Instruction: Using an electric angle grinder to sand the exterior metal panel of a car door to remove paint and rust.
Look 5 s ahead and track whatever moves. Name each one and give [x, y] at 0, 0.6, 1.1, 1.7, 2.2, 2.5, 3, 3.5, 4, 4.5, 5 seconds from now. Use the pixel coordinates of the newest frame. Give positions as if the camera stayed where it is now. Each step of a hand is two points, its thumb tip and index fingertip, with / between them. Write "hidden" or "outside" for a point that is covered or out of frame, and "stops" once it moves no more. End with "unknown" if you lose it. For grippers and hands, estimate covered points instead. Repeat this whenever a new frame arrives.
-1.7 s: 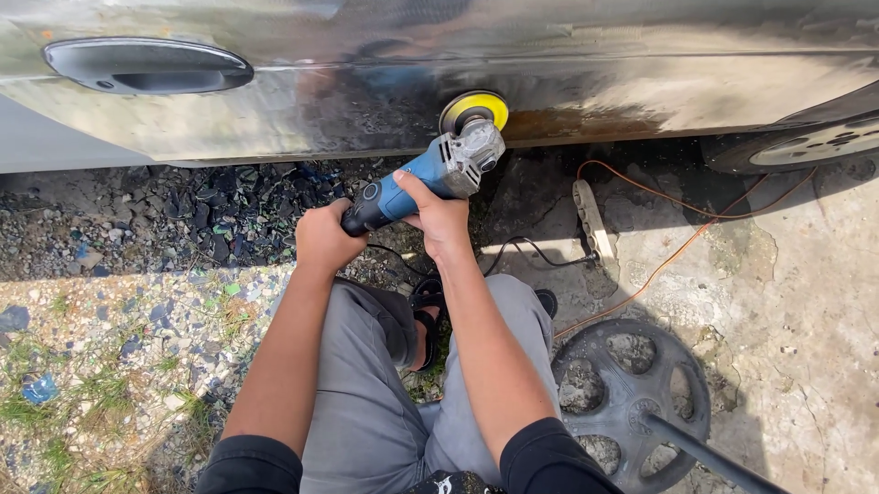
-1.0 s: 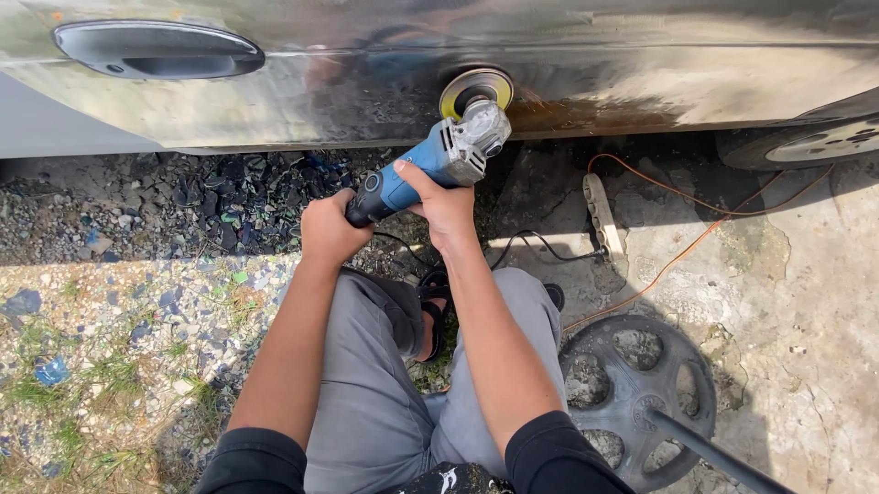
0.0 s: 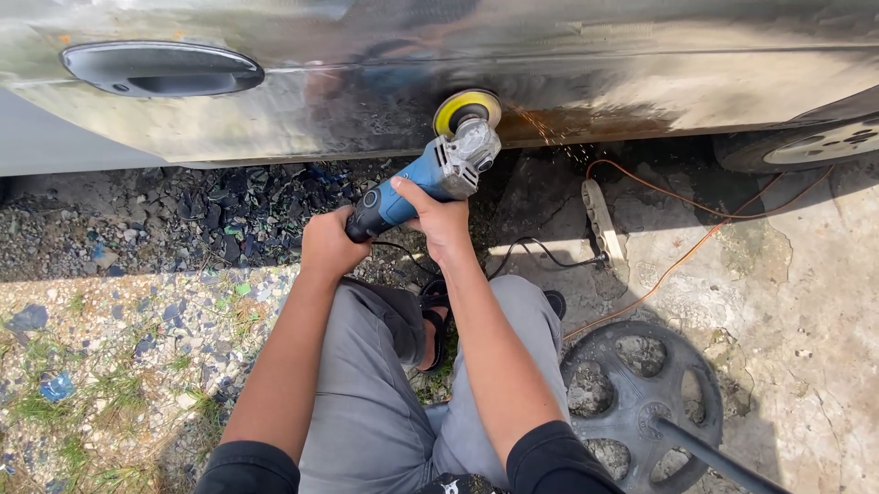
blue angle grinder with yellow sanding disc: [431, 170] [428, 166] [425, 176] [427, 178] [430, 170] [434, 171] [441, 179] [450, 168] [442, 175] [422, 170] [418, 180]
left hand: [368, 240]/[356, 230] [365, 241]/[352, 230] [365, 248]/[351, 238] [365, 248]/[357, 240] [371, 241]/[360, 232] [374, 243]/[363, 232] [372, 245]/[362, 231] [383, 239]/[373, 226] [377, 243]/[370, 231] [361, 243]/[354, 228] [356, 250]/[349, 235]
right hand: [387, 175]/[426, 164] [386, 180]/[421, 165] [389, 188]/[418, 175] [394, 189]/[423, 177] [394, 185]/[430, 167] [402, 187]/[434, 168] [411, 186]/[438, 177] [417, 180]/[446, 168] [408, 183]/[437, 173] [383, 186]/[421, 168] [383, 191]/[419, 177]

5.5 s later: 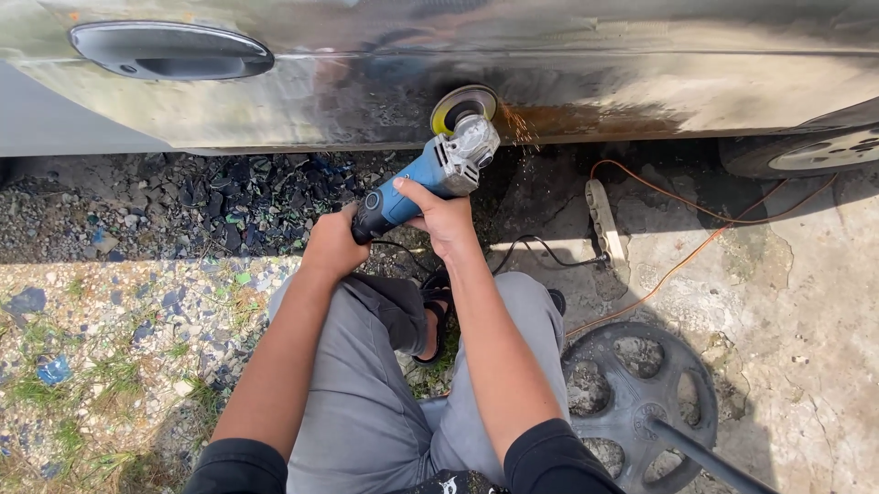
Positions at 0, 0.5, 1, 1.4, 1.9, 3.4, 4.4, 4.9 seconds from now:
right hand: [392, 180]/[427, 166] [375, 182]/[419, 161] [410, 181]/[437, 184] [407, 176]/[437, 184] [400, 174]/[439, 174] [385, 179]/[427, 170] [390, 181]/[429, 174] [412, 178]/[438, 188]

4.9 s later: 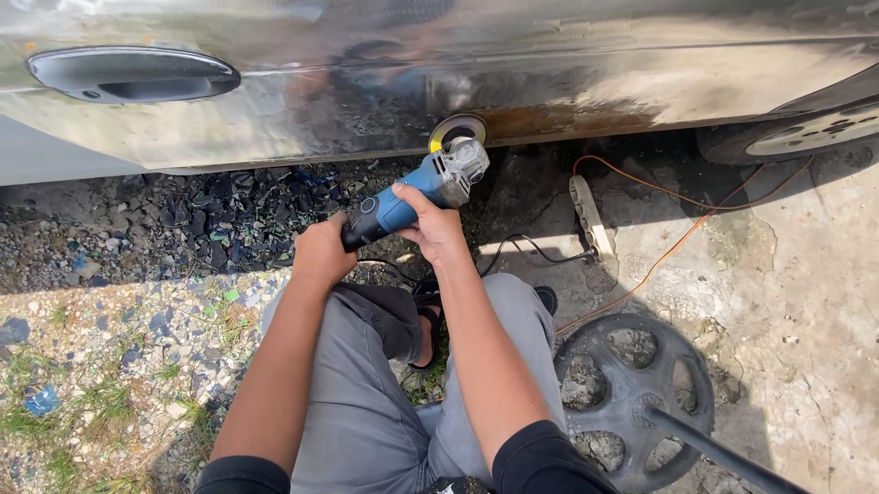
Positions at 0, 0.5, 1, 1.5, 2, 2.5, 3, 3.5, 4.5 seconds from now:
blue angle grinder with yellow sanding disc: [420, 184] [427, 177] [430, 176] [431, 179] [448, 179] [572, 165] [506, 157] [505, 164] [496, 159]
left hand: [351, 248]/[348, 227] [357, 244]/[351, 220] [358, 242]/[352, 219] [355, 239]/[352, 218] [366, 229]/[368, 208] [488, 212]/[486, 194] [415, 203]/[411, 180] [417, 207]/[413, 182] [406, 211]/[404, 184]
right hand: [392, 185]/[420, 193] [396, 180]/[425, 187] [400, 178]/[428, 185] [407, 178]/[429, 184] [433, 171]/[446, 186] [563, 150]/[570, 171] [490, 141]/[504, 154] [486, 152]/[499, 163] [476, 149]/[493, 159]

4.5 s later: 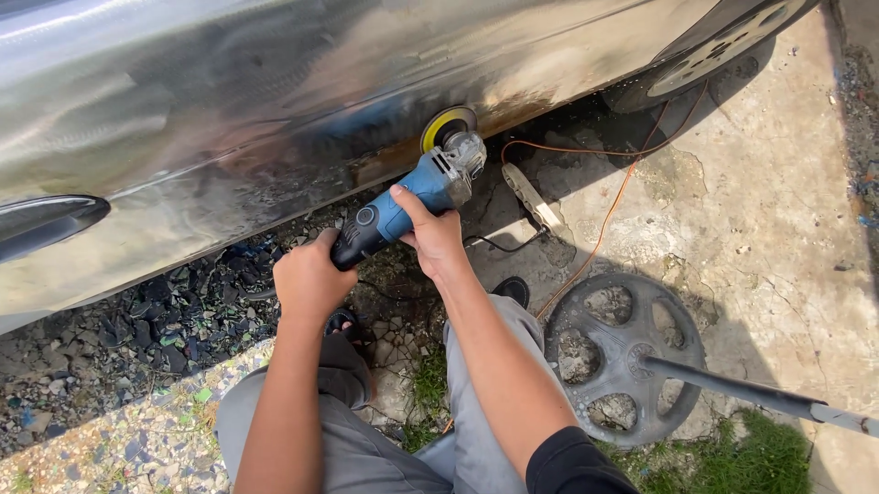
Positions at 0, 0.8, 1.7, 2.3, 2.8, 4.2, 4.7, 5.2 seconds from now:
blue angle grinder with yellow sanding disc: [418, 188] [415, 184] [414, 193] [419, 199] [427, 180] [443, 179] [459, 171] [459, 172]
left hand: [347, 266]/[336, 239] [345, 266]/[333, 238] [350, 272]/[335, 247] [354, 273]/[343, 251] [351, 260]/[345, 232] [370, 250]/[360, 222] [387, 241]/[376, 212] [390, 238]/[378, 207]
right hand: [392, 189]/[416, 188] [381, 189]/[408, 183] [383, 197]/[409, 192] [394, 198]/[417, 199] [398, 186]/[420, 182] [422, 175]/[441, 179] [440, 164]/[457, 172] [444, 164]/[454, 171]

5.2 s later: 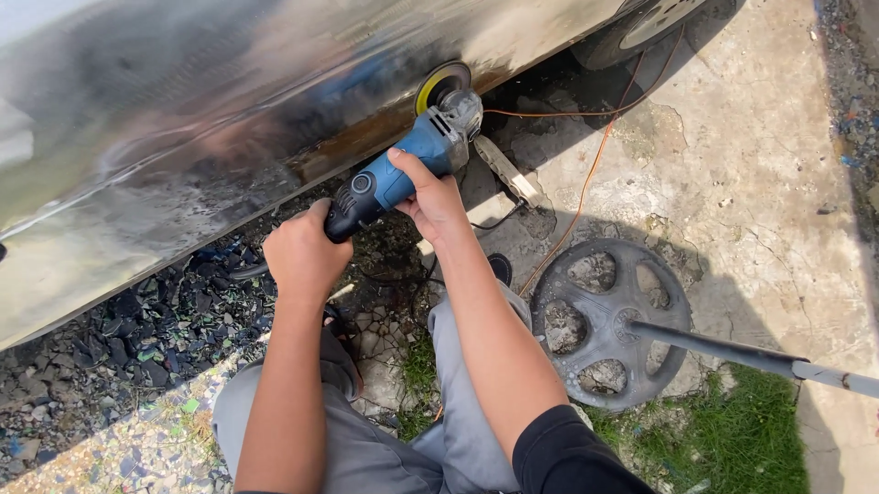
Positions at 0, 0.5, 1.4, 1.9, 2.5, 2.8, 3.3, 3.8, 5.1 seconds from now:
blue angle grinder with yellow sanding disc: [412, 156] [452, 151] [452, 162] [431, 165] [447, 151] [446, 153] [445, 149] [444, 150] [432, 154]
left hand: [345, 235]/[329, 203] [398, 220]/[382, 199] [407, 236]/[384, 209] [397, 242]/[364, 218] [385, 225]/[378, 199] [383, 229]/[378, 203] [379, 228]/[373, 203] [380, 228]/[374, 203] [361, 236]/[356, 206]
right hand: [391, 151]/[409, 155] [438, 134]/[456, 151] [442, 141]/[450, 156] [421, 149]/[426, 154] [430, 144]/[435, 137] [431, 142]/[439, 140] [427, 142]/[430, 137] [429, 142]/[430, 137] [415, 152]/[419, 142]

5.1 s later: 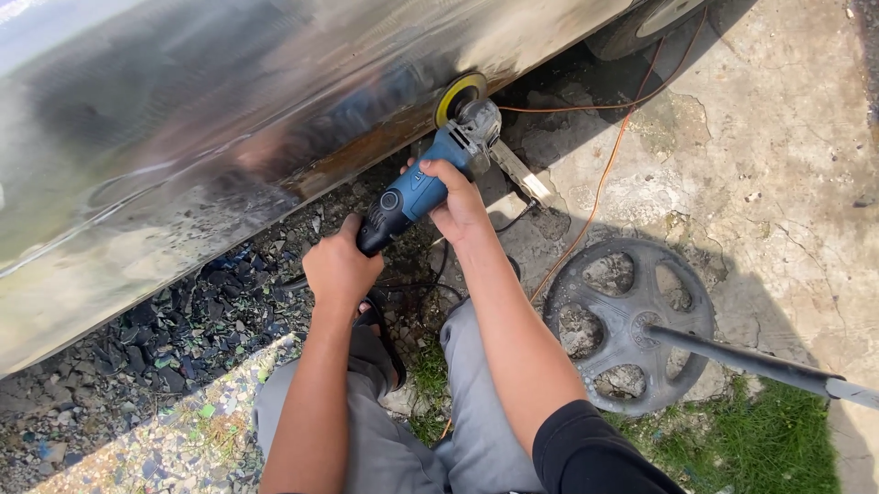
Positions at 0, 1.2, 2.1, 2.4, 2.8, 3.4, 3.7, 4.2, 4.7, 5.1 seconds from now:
blue angle grinder with yellow sanding disc: [435, 165] [440, 166] [424, 174] [423, 177] [433, 172] [472, 146] [463, 149] [458, 158] [467, 150] [464, 150]
left hand: [364, 251]/[359, 220] [370, 245]/[362, 217] [357, 257]/[350, 226] [358, 261]/[352, 230] [365, 251]/[360, 224] [397, 221]/[391, 195] [394, 228]/[385, 199] [387, 230]/[381, 203] [392, 227]/[387, 200] [415, 226]/[393, 198]
right hand: [418, 164]/[423, 151] [426, 158]/[423, 152] [407, 171]/[412, 159] [410, 172]/[417, 164] [414, 156]/[434, 161] [442, 121]/[476, 138] [438, 131]/[468, 150] stops

